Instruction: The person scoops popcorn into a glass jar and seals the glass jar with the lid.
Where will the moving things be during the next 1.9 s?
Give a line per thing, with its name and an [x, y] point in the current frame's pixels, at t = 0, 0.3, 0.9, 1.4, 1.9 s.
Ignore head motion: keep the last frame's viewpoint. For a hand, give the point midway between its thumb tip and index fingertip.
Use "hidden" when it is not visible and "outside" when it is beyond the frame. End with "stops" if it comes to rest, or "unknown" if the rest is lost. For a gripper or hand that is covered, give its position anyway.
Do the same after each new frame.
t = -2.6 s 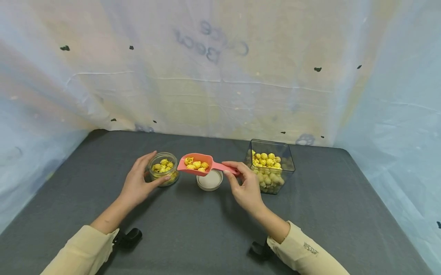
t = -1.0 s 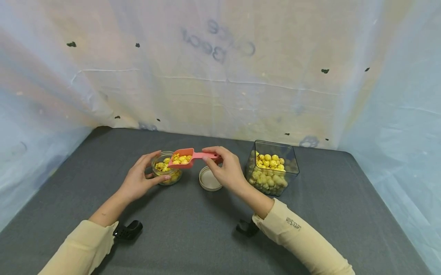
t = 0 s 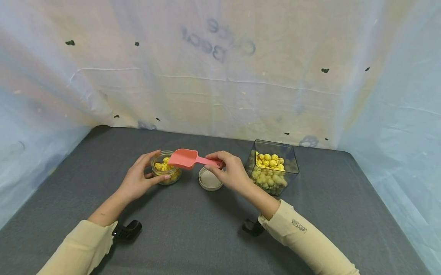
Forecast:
pink plastic scoop: [192, 159] [193, 161] [194, 158] [199, 154] [206, 150]
left hand: [160, 164] [160, 164] [160, 164] [160, 163] [166, 156]
right hand: [202, 164] [201, 169] [203, 167] [209, 164] [217, 162]

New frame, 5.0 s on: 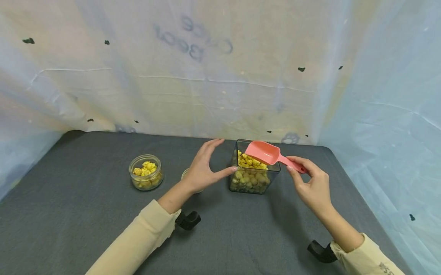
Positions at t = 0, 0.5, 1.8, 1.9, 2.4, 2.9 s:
pink plastic scoop: [272, 155] [274, 156] [269, 152] [269, 152] [265, 150] [260, 151]
left hand: [227, 153] [242, 154] [245, 152] unknown
right hand: [286, 163] [288, 161] [279, 151] [279, 150] [277, 147] [265, 149]

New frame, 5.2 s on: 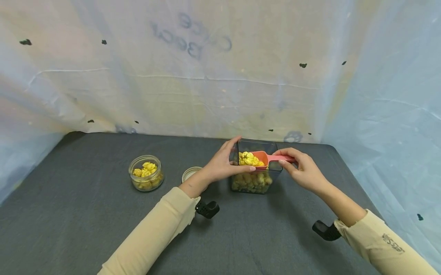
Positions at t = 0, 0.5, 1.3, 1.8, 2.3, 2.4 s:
pink plastic scoop: [264, 159] [265, 159] [269, 156] [273, 154] [270, 153] [268, 153]
left hand: [245, 150] [245, 151] [245, 151] [242, 151] [224, 151] [218, 152]
right hand: [273, 159] [275, 161] [280, 159] [282, 158] [280, 157] [278, 157]

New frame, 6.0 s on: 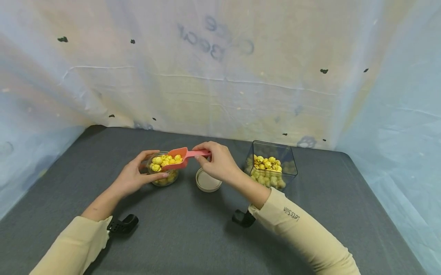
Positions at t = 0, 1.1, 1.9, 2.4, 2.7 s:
pink plastic scoop: [183, 157] [186, 150] [202, 143] [214, 140] [222, 143]
right hand: [191, 156] [192, 148] [212, 143] [226, 143] [234, 147]

